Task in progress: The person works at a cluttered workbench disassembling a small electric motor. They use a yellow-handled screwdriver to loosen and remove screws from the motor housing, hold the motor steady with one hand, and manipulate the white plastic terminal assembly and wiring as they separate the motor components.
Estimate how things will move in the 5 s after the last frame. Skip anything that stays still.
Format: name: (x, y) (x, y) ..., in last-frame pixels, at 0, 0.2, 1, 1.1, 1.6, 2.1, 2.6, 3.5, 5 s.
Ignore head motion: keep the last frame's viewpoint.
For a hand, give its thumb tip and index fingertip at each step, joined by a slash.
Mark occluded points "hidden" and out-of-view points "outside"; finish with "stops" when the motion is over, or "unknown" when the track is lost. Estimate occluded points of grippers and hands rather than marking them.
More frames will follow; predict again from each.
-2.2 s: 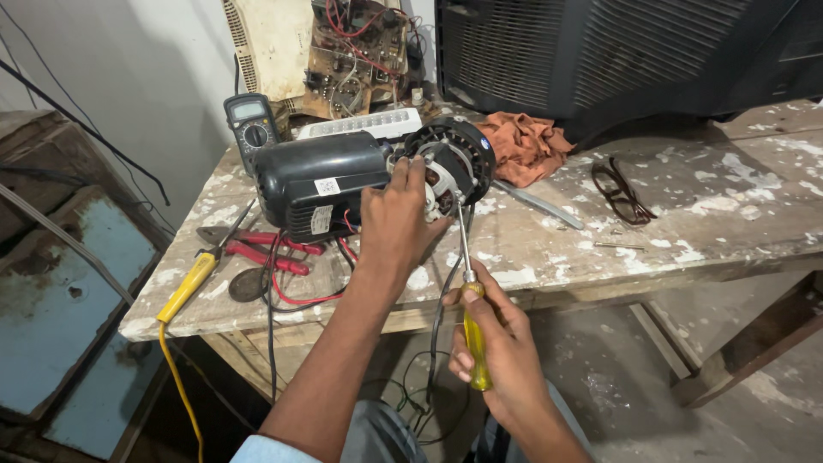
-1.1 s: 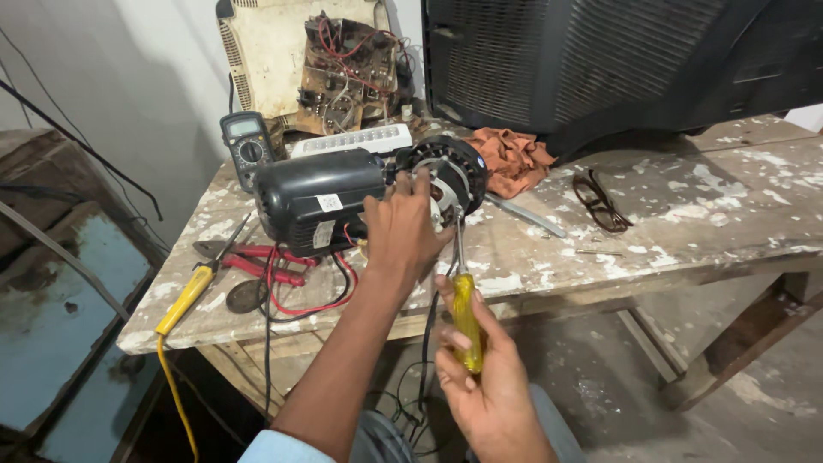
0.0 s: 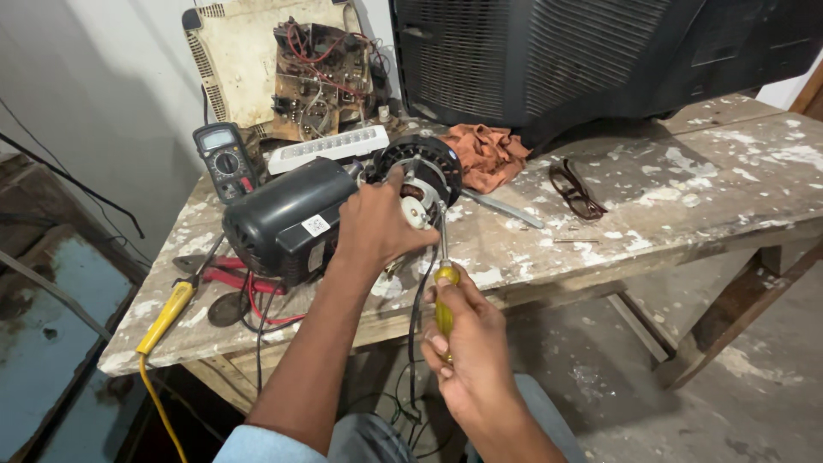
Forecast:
yellow-handled screwdriver: (446, 275) (449, 278) (470, 271) (470, 275) (467, 275) (460, 309) (472, 305) (455, 300) (453, 302)
electric motor with white plastic assembly: (417, 185) (416, 186) (414, 187) (415, 192) (416, 188) (422, 202) (420, 199) (414, 198) (397, 202)
black plastic motor housing: (291, 220) (290, 222) (290, 226) (292, 227) (290, 226) (291, 227) (287, 226) (280, 224) (266, 231)
left hand: (432, 236)/(392, 167) (432, 238)/(391, 171) (440, 237)/(391, 174) (440, 244)/(392, 176) (443, 236)/(391, 177) (445, 267)/(411, 175) (445, 264)/(409, 181) (440, 265)/(407, 182) (419, 250)/(363, 181)
right hand: (443, 284)/(436, 278) (441, 287)/(436, 277) (478, 312)/(469, 257) (474, 300)/(475, 244) (477, 275)/(459, 288) (470, 312)/(441, 318) (478, 317)/(467, 311) (453, 312)/(463, 287) (455, 335)/(456, 292)

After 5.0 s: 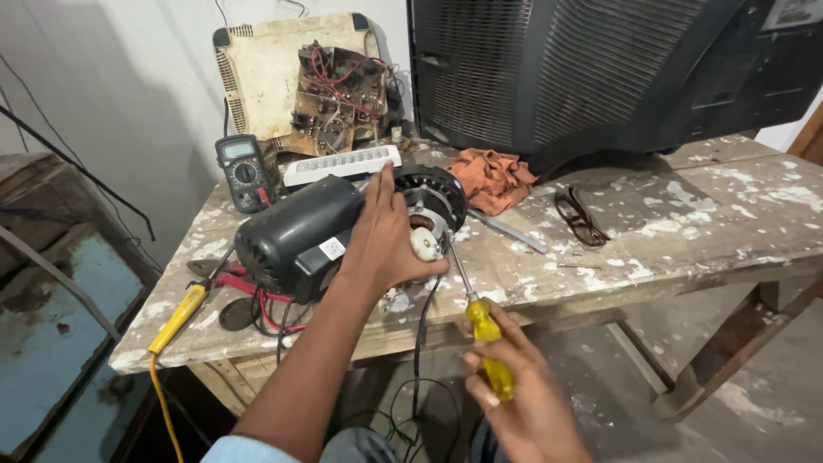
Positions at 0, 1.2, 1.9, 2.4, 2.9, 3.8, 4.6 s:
yellow-handled screwdriver: (478, 314) (508, 293) (515, 317) (489, 292) (487, 298) (494, 293) (479, 257)
electric motor with white plastic assembly: (424, 216) (438, 233) (417, 223) (409, 218) (408, 220) (413, 223) (402, 226)
black plastic motor housing: (300, 238) (308, 243) (286, 237) (276, 233) stops
left hand: (442, 263)/(393, 195) (456, 185)/(423, 174) (438, 179)/(419, 193) (429, 173)/(416, 187) (431, 174)/(416, 190) (431, 177)/(413, 193) (414, 185)/(395, 199)
right hand: (482, 345)/(480, 304) (506, 309)/(506, 288) (517, 354)/(522, 311) (497, 333)/(500, 281) (496, 336)/(498, 286) (520, 315)/(506, 299) (484, 253)/(474, 268)

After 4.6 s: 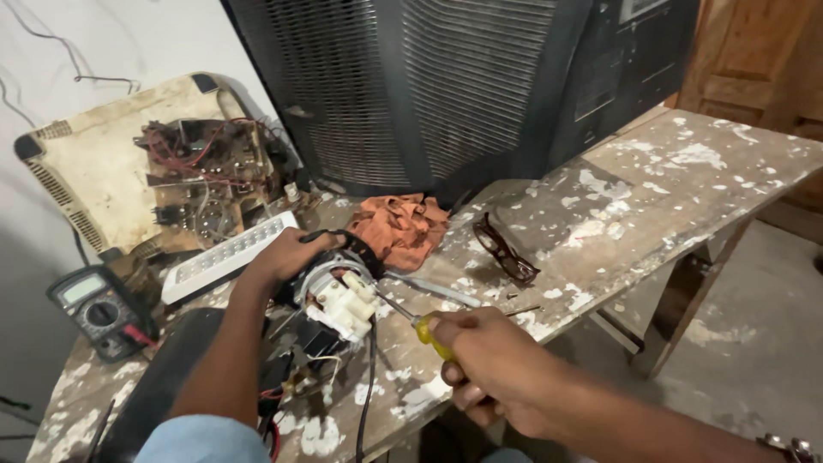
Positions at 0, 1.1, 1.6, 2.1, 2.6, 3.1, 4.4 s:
yellow-handled screwdriver: (427, 328) (424, 330) (412, 319) (432, 335) (418, 340) (420, 336) (428, 311)
right hand: (431, 325)/(426, 341) (432, 341)/(422, 323) (442, 372)/(439, 344) (450, 380)/(441, 312) (439, 339)/(436, 349) (422, 336)/(416, 357) (475, 320)/(416, 301)

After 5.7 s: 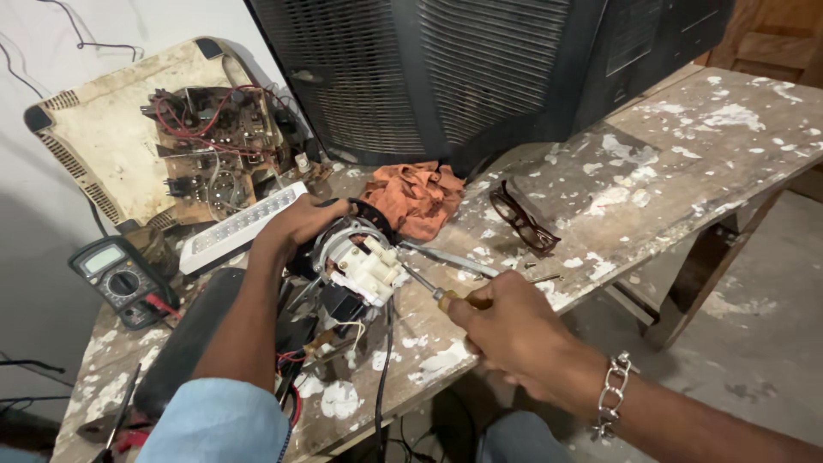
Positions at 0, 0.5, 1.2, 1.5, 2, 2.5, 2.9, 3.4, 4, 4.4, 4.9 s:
yellow-handled screwdriver: (447, 301) (449, 290) (453, 290) (455, 295) (457, 284) (441, 294) (434, 299) (443, 301) (451, 282) (439, 302) (439, 287)
left hand: (346, 210)/(334, 227) (347, 205)/(342, 213) (352, 203)/(335, 219) (352, 206)/(338, 220) (353, 205)/(344, 219) (354, 202)/(343, 214) (354, 201)/(339, 211) (356, 203)/(344, 214) stops
right hand: (445, 306)/(468, 331) (491, 306)/(449, 263) (466, 285)/(464, 308) (452, 301)/(467, 326) (491, 292)/(457, 264) (445, 318)/(450, 274) (445, 298)/(444, 314) (446, 309)/(450, 323) (479, 304)/(462, 278) (470, 339)/(421, 289) (446, 317)/(455, 264)

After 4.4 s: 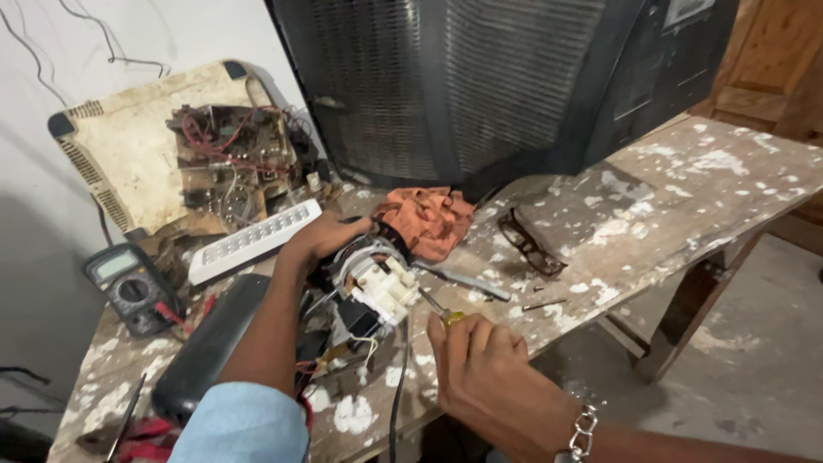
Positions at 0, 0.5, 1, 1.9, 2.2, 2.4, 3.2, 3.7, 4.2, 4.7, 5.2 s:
yellow-handled screwdriver: (454, 320) (455, 305) (450, 283) (433, 275) (448, 267) (457, 262) (456, 273) (442, 264) (455, 267) stops
electric motor with white plastic assembly: (374, 277) (366, 267) (358, 263) (362, 264) (367, 263) (373, 264) (373, 258) (381, 260) stops
left hand: (369, 227)/(352, 234) (368, 223)/(354, 238) (358, 221)/(352, 236) (363, 221)/(354, 239) (366, 221)/(355, 235) (370, 220)/(359, 234) (372, 217)/(360, 232) (378, 217)/(361, 228) (376, 218)/(364, 234) (380, 215)/(369, 228) (381, 216)/(361, 227)
right hand: (483, 356)/(437, 306) (462, 334)/(469, 285) (450, 292)/(478, 302) (447, 283)/(455, 267) (446, 276)/(456, 267) (460, 248)/(478, 240) (483, 293)/(470, 269) (448, 277)/(476, 262) (475, 283)/(491, 273) (486, 275)/(468, 248) (472, 288)/(465, 260)

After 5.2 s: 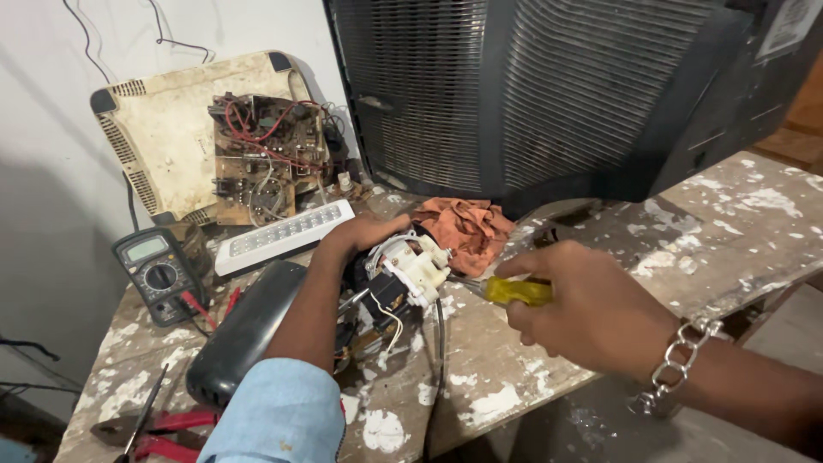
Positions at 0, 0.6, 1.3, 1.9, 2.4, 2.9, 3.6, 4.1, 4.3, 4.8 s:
left hand: (408, 224)/(384, 232) (405, 228)/(393, 241) (413, 230)/(400, 243) (408, 230)/(398, 244) (411, 226)/(392, 237) (413, 224)/(396, 233) (409, 227)/(395, 237) (410, 226)/(397, 243) (412, 226)/(399, 238) (410, 225)/(391, 234)
right hand: (513, 309)/(504, 279) (506, 286)/(519, 319) (498, 299)/(512, 301) (527, 311)/(485, 286) (534, 324)/(488, 278) (517, 275)/(541, 308) (500, 288)/(539, 294) (527, 305)/(536, 287) (524, 287)/(503, 257) (504, 305)/(487, 268)

